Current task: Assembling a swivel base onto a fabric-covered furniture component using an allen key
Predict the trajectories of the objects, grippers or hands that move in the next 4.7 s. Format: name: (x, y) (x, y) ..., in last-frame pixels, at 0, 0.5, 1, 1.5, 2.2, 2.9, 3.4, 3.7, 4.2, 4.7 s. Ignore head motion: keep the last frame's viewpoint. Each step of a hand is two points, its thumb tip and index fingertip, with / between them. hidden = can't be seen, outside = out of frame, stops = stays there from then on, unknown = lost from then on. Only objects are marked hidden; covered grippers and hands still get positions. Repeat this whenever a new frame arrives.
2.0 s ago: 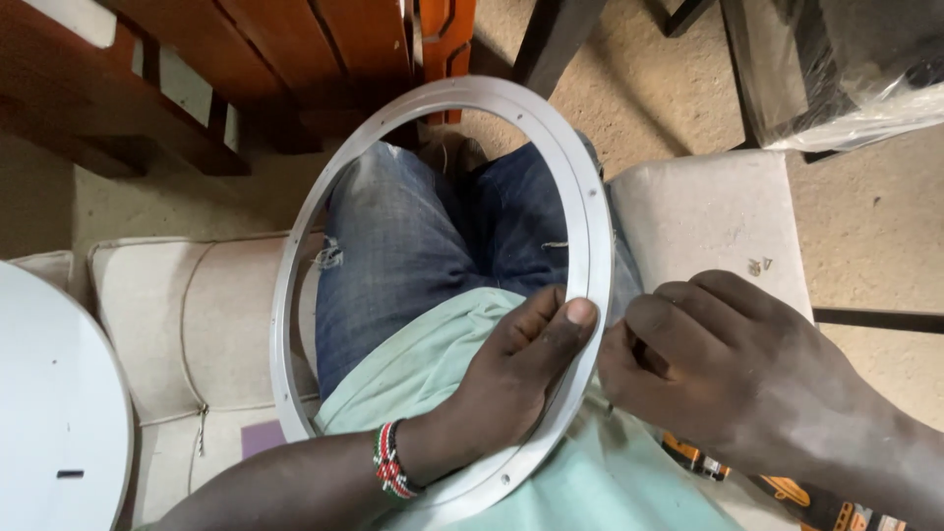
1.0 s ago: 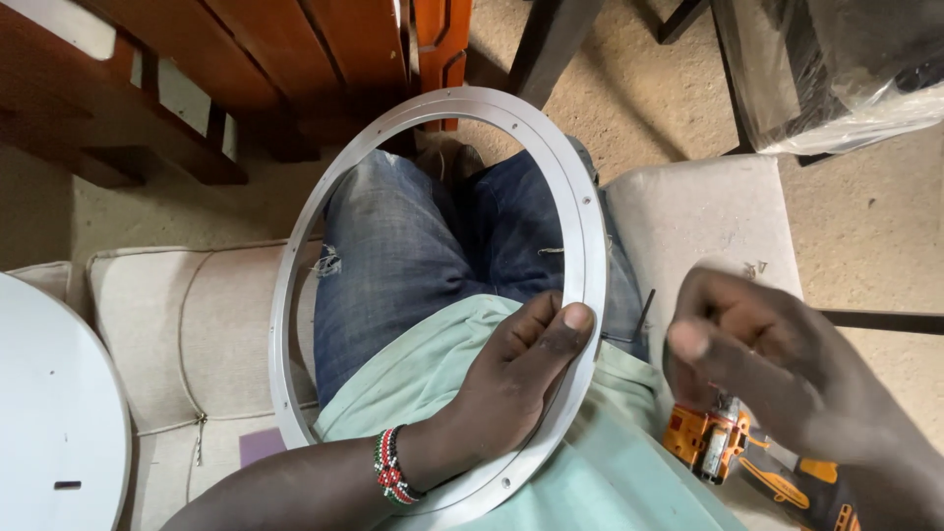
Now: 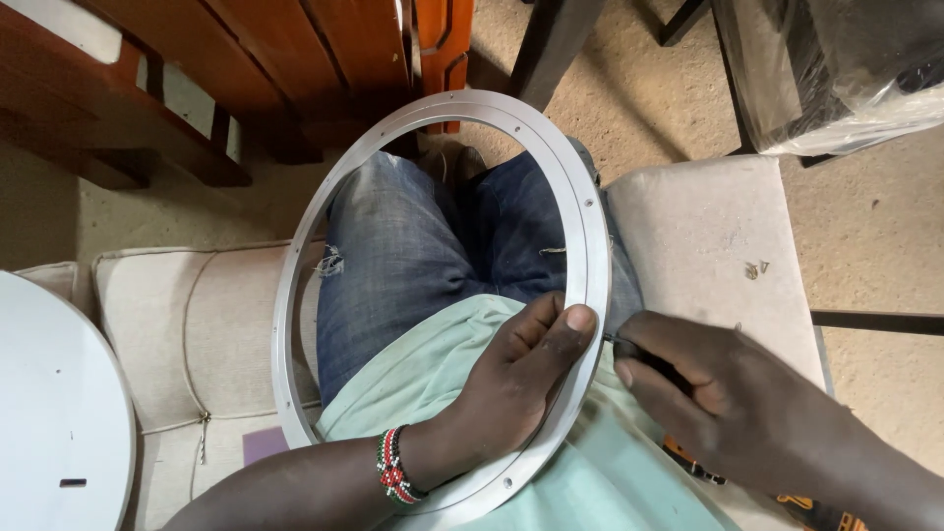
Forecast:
silver swivel ring: (441, 313) (441, 311) (442, 312) (442, 312) (443, 322) (440, 333) (444, 319) stops
black allen key: (619, 344) (633, 335) (610, 406) (631, 343) hidden hidden (632, 352) (614, 338) hidden hidden
right hand: (622, 371)/(670, 393) (640, 363)/(652, 279) (626, 350)/(610, 348) (612, 358)/(646, 412) (629, 334)/(662, 351) (674, 364)/(588, 344) (613, 362)/(636, 411) (674, 337)/(615, 303) (645, 315)/(670, 363) (625, 374)/(642, 387)

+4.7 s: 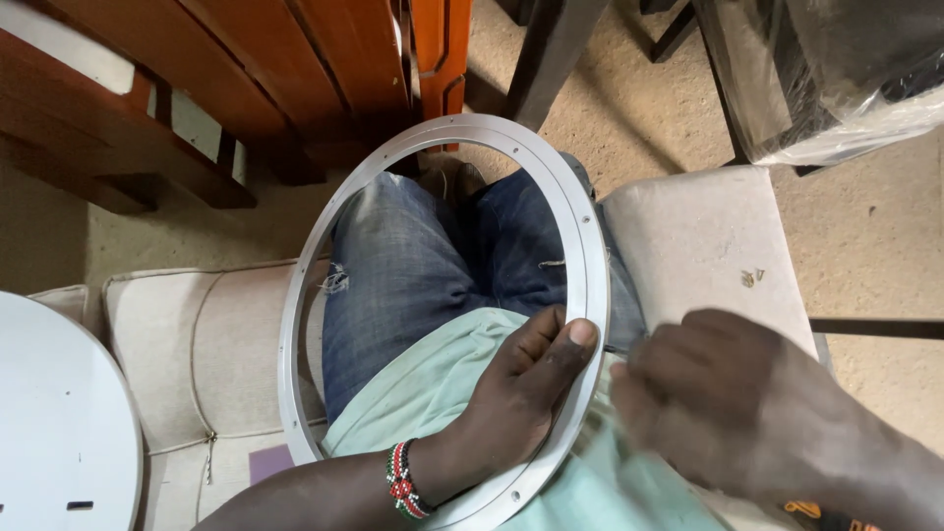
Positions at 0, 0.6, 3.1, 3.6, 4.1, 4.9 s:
silver swivel ring: (443, 330) (442, 327) hidden (396, 354) outside (759, 205)
black allen key: hidden (641, 368) hidden (649, 385) outside outside
left hand: (584, 326)/(594, 350) (585, 323)/(585, 359) (242, 427)/(254, 433) (218, 397)/(187, 425) (400, 239)/(388, 257) (504, 170)/(511, 204)
right hand: (623, 378)/(640, 391) (621, 401)/(638, 415) unknown

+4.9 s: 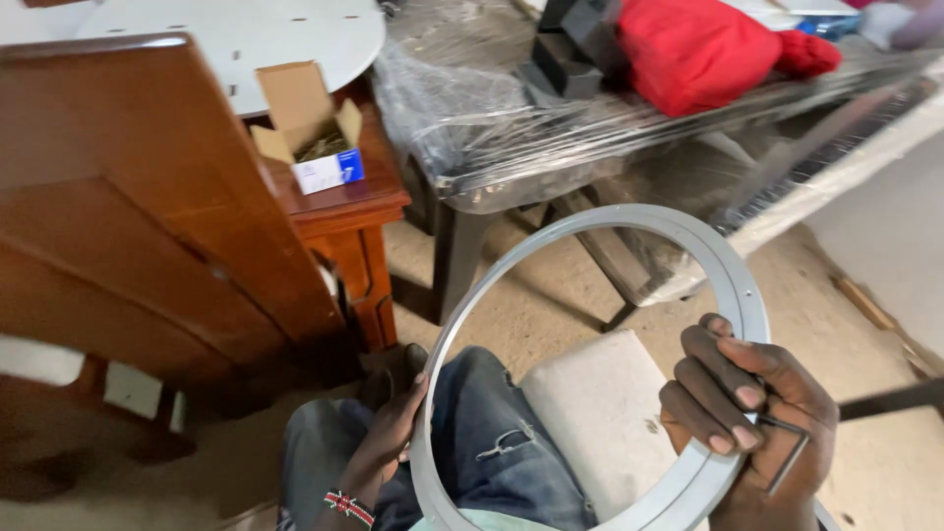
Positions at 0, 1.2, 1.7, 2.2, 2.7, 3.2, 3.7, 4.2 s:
silver swivel ring: (590, 383) (671, 222) (588, 106) (537, 100) (519, 106) (524, 105) (495, 124) (482, 85)
left hand: (421, 379)/(435, 403) (457, 162)/(456, 187) (440, 61)/(447, 49) (429, 38)/(440, 50) (439, 47)/(444, 52) outside/(455, 37) (472, 11)/(446, 12) outside

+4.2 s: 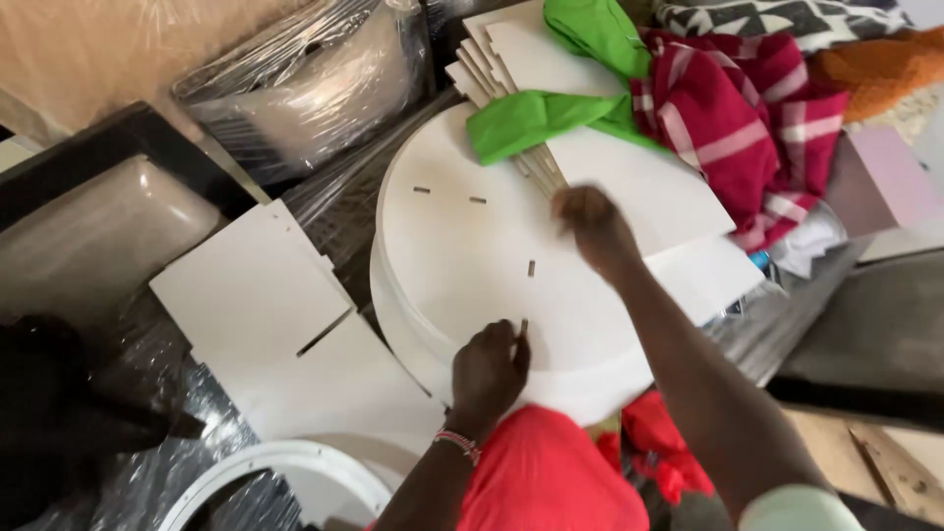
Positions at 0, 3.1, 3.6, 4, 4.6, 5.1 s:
green printed work coat: (575, 96) hidden hidden outside outside outside

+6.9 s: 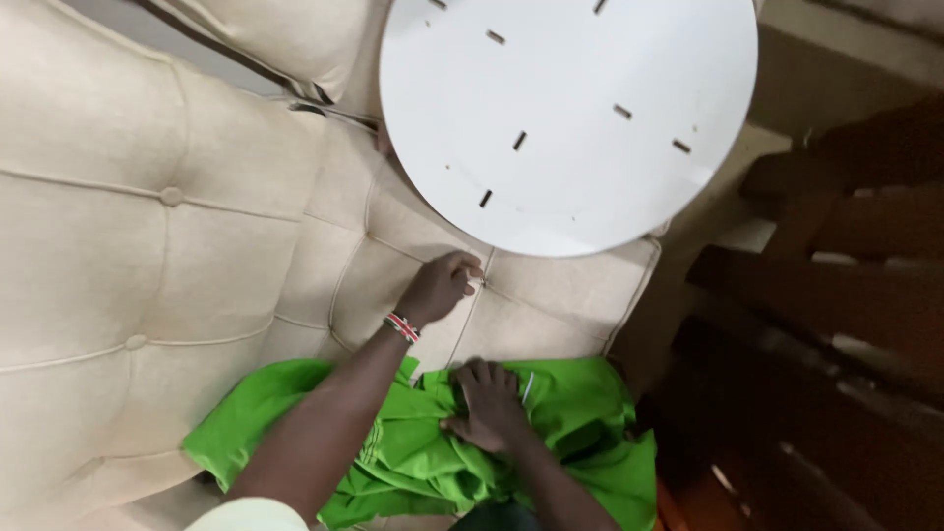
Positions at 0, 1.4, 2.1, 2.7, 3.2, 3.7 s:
green printed work coat: (435, 440) (428, 335) (490, 331) (494, 309) (480, 271) (485, 262)
left hand: (462, 271)/(478, 270) (266, 211)/(271, 187) (360, 207)/(318, 155) (374, 417)/(402, 371) (306, 323)/(291, 277) (363, 227)/(347, 188)
right hand: (439, 432)/(453, 380) (492, 271)/(521, 283) unknown

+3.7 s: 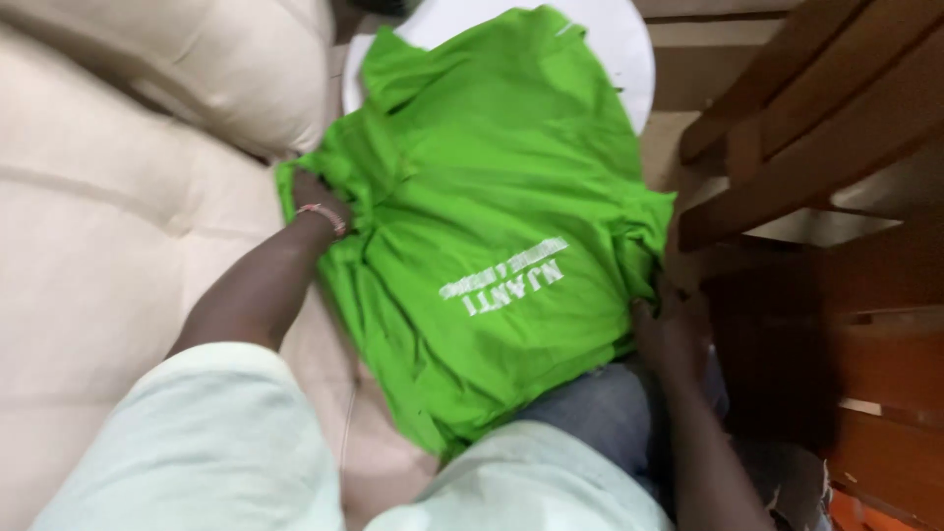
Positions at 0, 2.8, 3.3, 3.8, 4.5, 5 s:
silver swivel ring: hidden hidden hidden outside (528, 240) (560, 283)
black allen key: hidden hidden hidden hidden (723, 233) (771, 283)
green printed work coat: (479, 236) (518, 186) (518, 186) (518, 186) (510, 225) (508, 215)

